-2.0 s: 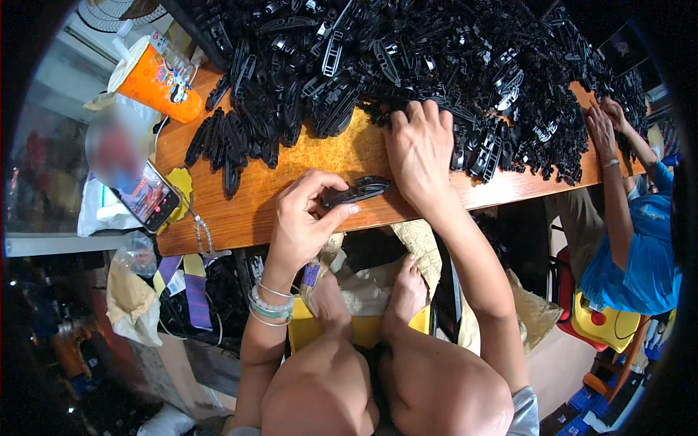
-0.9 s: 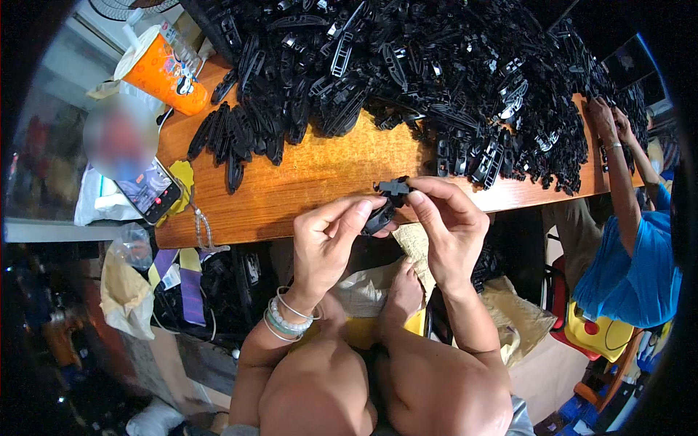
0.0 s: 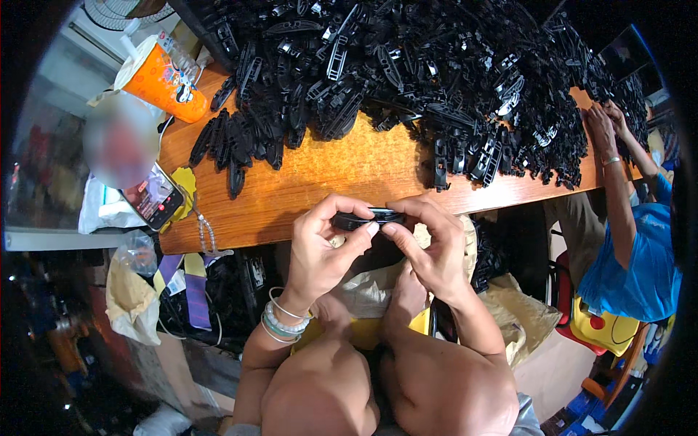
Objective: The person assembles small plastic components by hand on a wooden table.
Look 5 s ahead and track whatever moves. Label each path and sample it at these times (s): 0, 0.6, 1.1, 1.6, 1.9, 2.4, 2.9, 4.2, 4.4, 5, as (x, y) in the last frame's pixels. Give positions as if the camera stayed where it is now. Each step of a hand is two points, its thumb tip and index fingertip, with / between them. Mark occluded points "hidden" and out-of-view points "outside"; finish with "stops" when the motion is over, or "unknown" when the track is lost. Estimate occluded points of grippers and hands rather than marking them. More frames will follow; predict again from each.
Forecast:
black plastic clip body: hidden hidden (400, 158) (389, 196) (382, 201) (383, 196) (399, 229) hidden hidden hidden
small black plastic insert: hidden hidden (429, 186) (419, 187) (400, 201) (397, 199) hidden hidden hidden hidden
black plastic clip body: hidden hidden hidden hidden hidden hidden hidden (387, 198) (394, 202) (396, 214)
small black plastic insert: hidden hidden hidden hidden hidden hidden hidden (406, 197) (415, 200) (415, 212)
left hand: (368, 226)/(366, 210) (439, 173)/(416, 162) (392, 176)/(382, 167) (380, 208)/(380, 185) (382, 208)/(384, 189) (386, 199)/(385, 184) (396, 213)/(393, 202) (393, 208)/(391, 186) (398, 213)/(397, 190) (398, 217)/(400, 204)
right hand: (386, 229)/(393, 205) (456, 195)/(454, 185) (441, 194)/(445, 183) (434, 205)/(433, 194) (421, 211)/(416, 201) (416, 217)/(414, 203) (415, 231)/(413, 220) (421, 203)/(422, 191) (428, 202)/(430, 192) (412, 222)/(416, 205)

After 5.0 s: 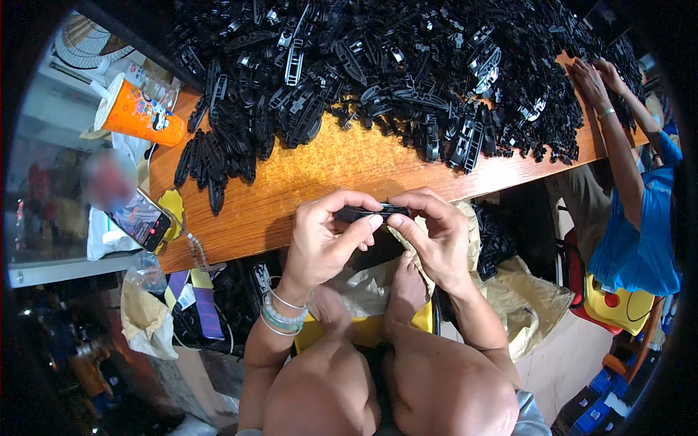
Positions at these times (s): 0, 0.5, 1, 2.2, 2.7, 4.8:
black plastic clip body: hidden hidden (375, 129) (373, 200) hidden hidden
small black plastic insert: hidden hidden (437, 140) (389, 195) hidden hidden
left hand: (371, 218)/(373, 204) (409, 103)/(412, 83) (375, 147)/(363, 127) (372, 209)/(368, 189) (312, 128)/(299, 117) (356, 206)/(347, 193)
right hand: (388, 221)/(391, 202) (435, 134)/(441, 125) (446, 138)/(441, 127) (392, 210)/(395, 187) (401, 219)/(395, 214) (377, 211)/(376, 188)

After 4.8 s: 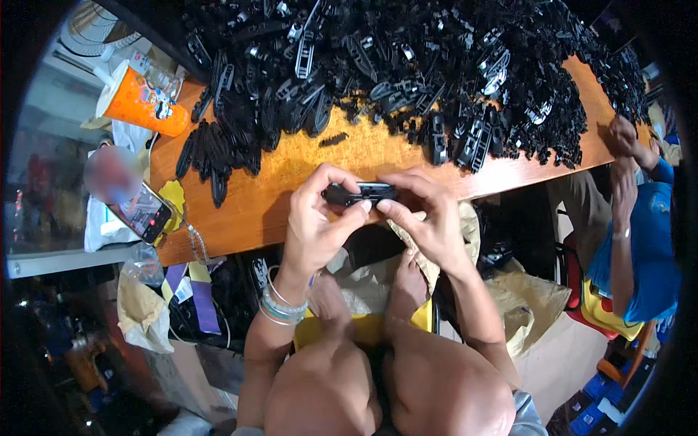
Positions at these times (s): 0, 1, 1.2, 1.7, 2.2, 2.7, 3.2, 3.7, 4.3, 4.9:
black plastic clip body: hidden hidden (324, 130) (349, 181) (343, 190) (344, 194) (357, 225) hidden hidden hidden
small black plastic insert: (333, 140) (352, 143) (372, 147) (366, 179) (358, 190) (359, 195) hidden hidden hidden hidden
bunch of black clip bodies: (257, 100) (257, 100) (257, 100) (257, 100) (257, 100) (257, 100) (257, 100) (265, 106) (299, 131) (289, 130)
small black plastic insert: hidden hidden hidden hidden hidden hidden hidden hidden (333, 180) (360, 179)
left hand: (364, 199)/(355, 186) (334, 119)/(316, 115) (322, 138)/(308, 133) (343, 198)/(340, 168) (340, 199)/(341, 178) (346, 199)/(343, 183) (335, 221)/(340, 204) (277, 58)/(258, 41) (305, 108)/(291, 80) (333, 121)/(319, 110)
right hand: (385, 205)/(384, 182) (358, 150)/(356, 138) (374, 155)/(380, 145) (383, 184)/(384, 175) (381, 189)/(385, 184) (378, 197)/(385, 189) (376, 232)/(368, 216) (325, 131)/(317, 118) (351, 190)/(345, 181) (375, 189)/(377, 184)

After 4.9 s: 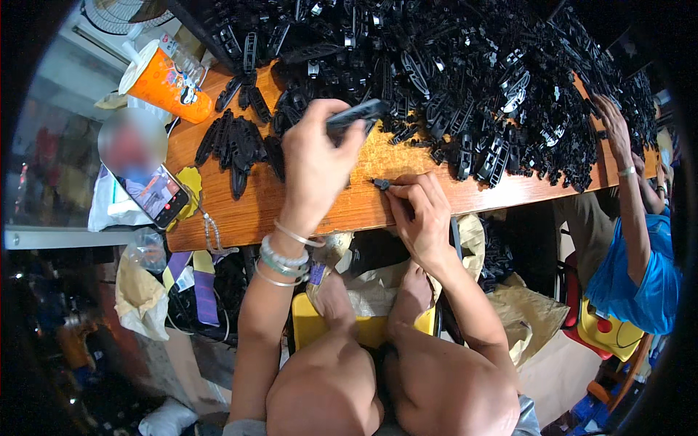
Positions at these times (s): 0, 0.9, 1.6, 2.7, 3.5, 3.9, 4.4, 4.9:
black plastic clip body: (356, 114) (377, 219) hidden hidden hidden hidden hidden hidden
small black plastic insert: (381, 184) (392, 214) hidden hidden hidden hidden hidden hidden
black plastic clip body: hidden (297, 183) (289, 177) (363, 221) hidden hidden hidden hidden
small black plastic insert: hidden (342, 176) (342, 176) (381, 216) hidden hidden hidden hidden
black plastic clip body: hidden hidden hidden (299, 178) (291, 178) (332, 198) (356, 216) (364, 225)
small black plastic insert: hidden (324, 180) (324, 180) (324, 180) (326, 181) (353, 199) (367, 213) (381, 220)
left hand: (361, 127)/(348, 115) (381, 233)/(376, 211) (308, 158)/(285, 178) (365, 227)/(364, 214) (297, 185)/(287, 197) (338, 209)/(325, 195) (362, 226)/(357, 204) (360, 232)/(363, 220)
right hand: (393, 196)/(397, 191) (396, 233)/(398, 207) (348, 180)/(361, 167) (384, 229)/(386, 204) (345, 187)/(345, 178) (370, 208)/(369, 196) (386, 219)/(380, 206) (385, 234)/(388, 214)

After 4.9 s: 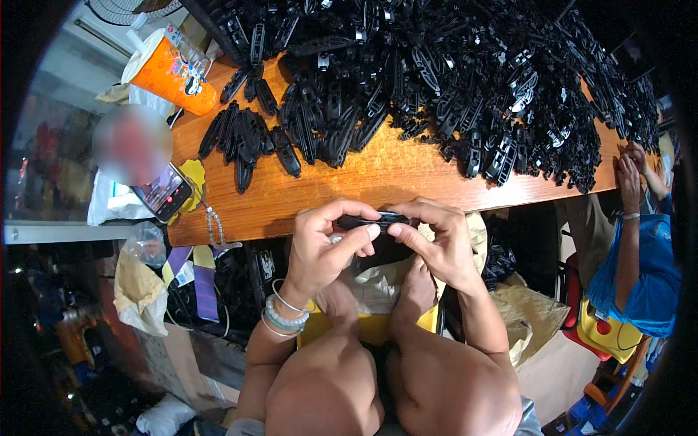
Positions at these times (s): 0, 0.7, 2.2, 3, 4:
black plastic clip body: hidden hidden hidden (375, 186) (379, 204)
small black plastic insert: hidden hidden hidden (407, 184) (395, 203)
left hand: (367, 229)/(370, 216) (287, 164)/(275, 170) (345, 137)/(323, 139) (387, 199)/(366, 186) (388, 214)/(383, 194)
right hand: (392, 230)/(394, 211) (435, 144)/(436, 133) (427, 135)/(424, 122) (424, 179)/(418, 172) (407, 201)/(411, 197)

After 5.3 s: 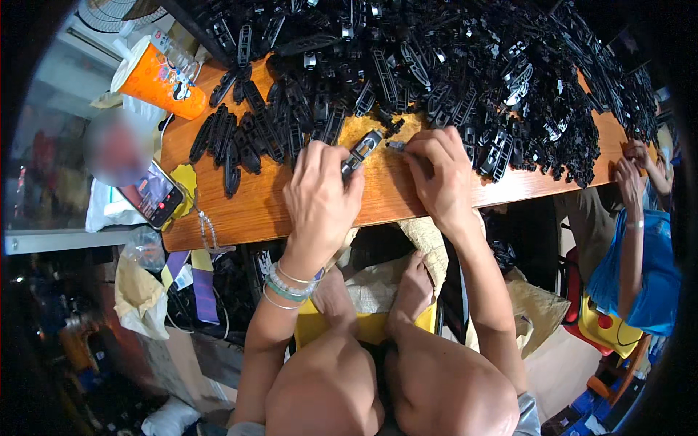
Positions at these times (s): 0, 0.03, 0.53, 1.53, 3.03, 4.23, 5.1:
black plastic clip body: (361, 153) (357, 155) (370, 183) hidden hidden hidden hidden
small black plastic insert: (396, 145) (396, 145) (385, 182) hidden hidden hidden hidden
left hand: (354, 165)/(343, 153) (352, 165)/(342, 152) (372, 194)/(357, 152) (348, 191)/(349, 184) (363, 197)/(359, 173) (330, 158)/(317, 157) (362, 180)/(353, 164)
right hand: (410, 157)/(410, 148) (410, 157)/(412, 149) (398, 188)/(393, 174) (398, 230)/(390, 224) (395, 179)/(393, 163) (390, 221)/(383, 212) (400, 144)/(395, 130)

